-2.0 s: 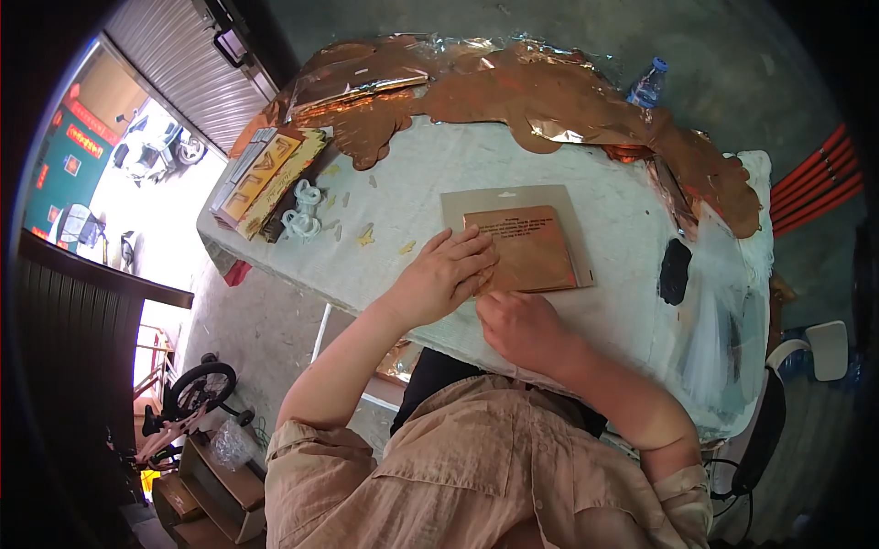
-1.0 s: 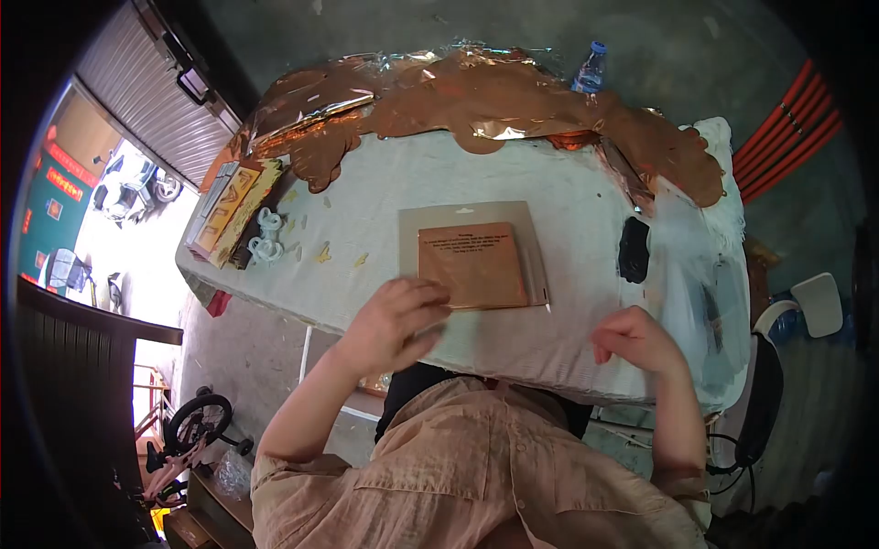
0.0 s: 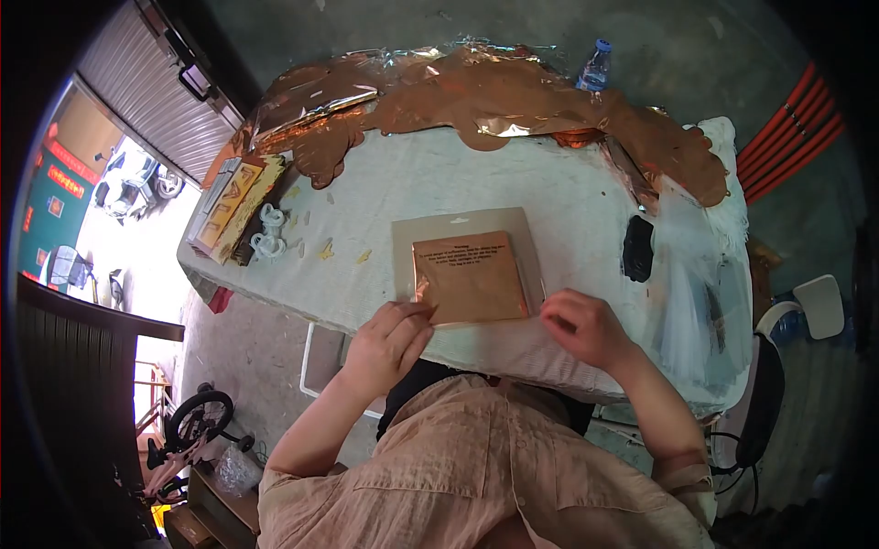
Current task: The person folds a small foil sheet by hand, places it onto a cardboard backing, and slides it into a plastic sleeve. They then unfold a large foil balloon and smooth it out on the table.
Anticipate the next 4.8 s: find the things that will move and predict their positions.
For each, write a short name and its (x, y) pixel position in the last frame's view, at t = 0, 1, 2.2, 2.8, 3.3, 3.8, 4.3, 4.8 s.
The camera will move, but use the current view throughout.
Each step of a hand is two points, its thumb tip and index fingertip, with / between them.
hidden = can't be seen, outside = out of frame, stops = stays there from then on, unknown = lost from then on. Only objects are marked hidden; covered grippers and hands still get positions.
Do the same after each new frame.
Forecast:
plastic sleeve package with folded copper foil and cardboard backing: (466, 268) (444, 281) (287, 313) (366, 364) stops
copper foil letter A balloon: (319, 133) (319, 133) (319, 133) (319, 133) (319, 133) (313, 127) (322, 133) (285, 87)
left hand: (428, 331)/(428, 320) (406, 348)/(382, 311) (257, 351)/(257, 343) (344, 378)/(348, 383) (328, 310)/(338, 316) (325, 170)/(323, 169) (311, 127)/(301, 129) (261, 22)/(255, 24)
right hand: (548, 326)/(548, 316) (530, 290)/(536, 276) (463, 310)/(459, 296) (476, 289)/(472, 282) (463, 288)/(456, 280) (430, 248)/(425, 243) (382, 203)/(377, 191) (333, 186)/(332, 165)

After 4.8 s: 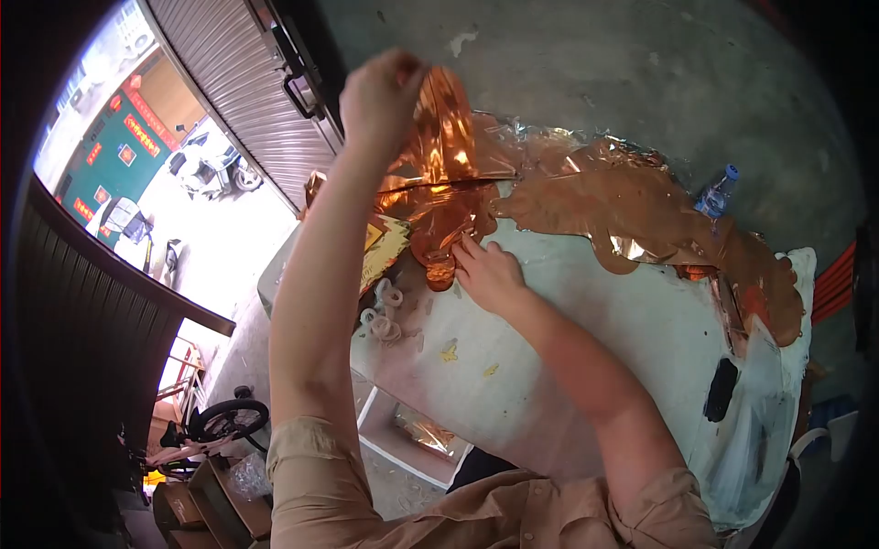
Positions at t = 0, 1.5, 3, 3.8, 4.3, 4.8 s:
copper foil letter A balloon: (437, 158) (602, 368) stops
left hand: (424, 67)/(413, 65) (519, 417)/(510, 395) (585, 297)/(584, 266) (583, 297)/(583, 275) stops
right hand: (459, 272)/(459, 248) (667, 372)/(669, 343) (679, 256)/(678, 252) (576, 223)/(574, 221) (566, 216)/(574, 218) (566, 205)/(568, 204)

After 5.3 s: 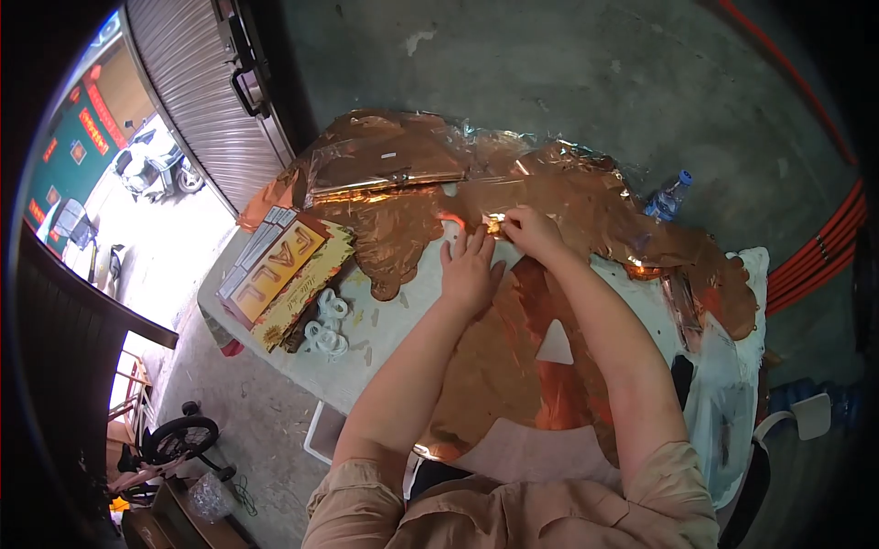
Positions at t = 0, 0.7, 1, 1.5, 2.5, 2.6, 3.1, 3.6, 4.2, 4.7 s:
copper foil letter A balloon: (547, 357) (547, 357) (547, 357) (548, 401) (480, 425) stops
copper foil letter F balloon: (566, 203) (687, 141) (676, 140) (706, 145) (606, 341) (623, 358) (600, 398) (552, 388) stops
left hand: (502, 269)/(492, 238) (506, 271)/(492, 237) (520, 274)/(518, 242) (537, 372)/(540, 340) (565, 235)/(567, 208) (568, 228)/(568, 203) (554, 266)/(556, 249) (515, 360)/(532, 331) (512, 380)/(525, 340) (509, 378)/(525, 338)
right hand: (505, 225)/(507, 224) (746, 79)/(740, 73) (727, 127)/(716, 122) (794, 216)/(787, 189) (674, 474)/(672, 463) (695, 493)/(693, 481) (633, 490)/(643, 477) (616, 463)/(604, 446) (545, 421)/(562, 372) (545, 421)/(563, 374)

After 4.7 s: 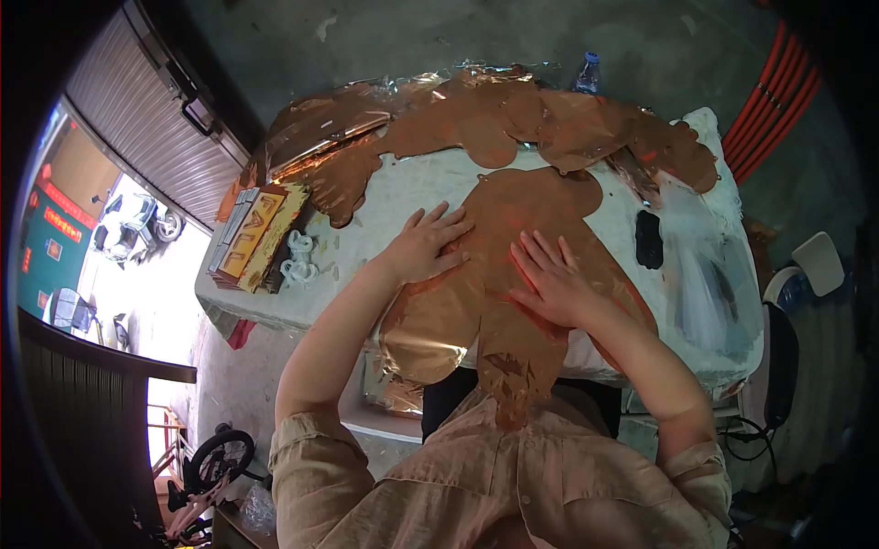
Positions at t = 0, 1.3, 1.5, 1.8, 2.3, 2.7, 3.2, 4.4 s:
copper foil letter L balloon: (578, 129) (578, 129) (578, 129) (578, 129) (578, 129) (578, 129) (578, 129) (663, 131)
left hand: (464, 258)/(469, 221) (490, 235)/(494, 209) stops
right hand: (513, 293)/(516, 244) (564, 311)/(561, 314) (566, 418)/(561, 419) (569, 408)/(570, 400) (615, 505)/(610, 487) (662, 537)/outside (567, 202)/(565, 190) (721, 106)/(712, 108)

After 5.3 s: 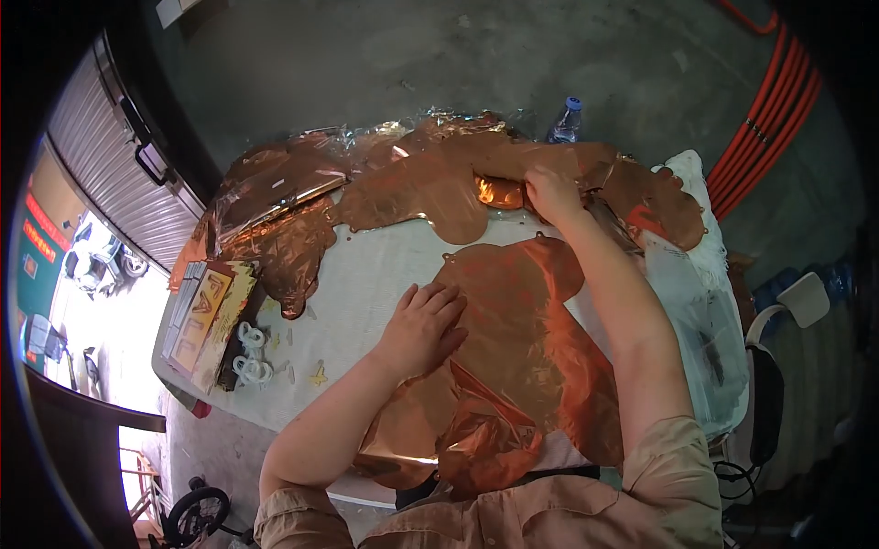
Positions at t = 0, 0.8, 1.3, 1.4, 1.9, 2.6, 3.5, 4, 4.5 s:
copper foil letter L balloon: (536, 170) (514, 180) (512, 179) (512, 178) (510, 180) (508, 184) (519, 192) (578, 151) (639, 134)
right hand: (527, 185)/(528, 179) (508, 182)/(496, 159) (495, 178)/(498, 176) (497, 177)/(500, 175) (493, 182)/(497, 163) (502, 196)/(495, 184) (503, 201)/(498, 195) (582, 125)/(578, 116) (672, 192)/(662, 170)

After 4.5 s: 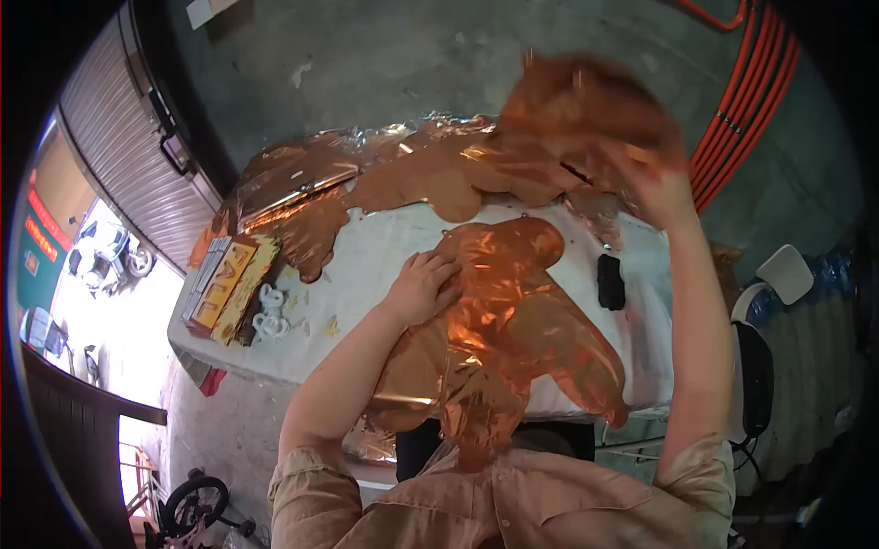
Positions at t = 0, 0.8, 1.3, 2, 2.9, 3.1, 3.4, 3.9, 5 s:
copper foil letter L balloon: (588, 117) (505, 324) (503, 321) (503, 319) (502, 327) (502, 327) (502, 327) (502, 327) (494, 332)
left hand: (455, 291)/(457, 265) (451, 289)/(456, 263) (446, 285)/(453, 257) (447, 286)/(455, 263) (445, 286)/(449, 262) (444, 285)/(449, 262) (445, 282)/(450, 260) (451, 416)/(453, 409) (475, 417)/(481, 421)
right hand: (614, 154)/(606, 139) (539, 368)/(523, 358) (543, 371)/(526, 360) (518, 315)/(513, 291) (474, 295)/(478, 256) unknown

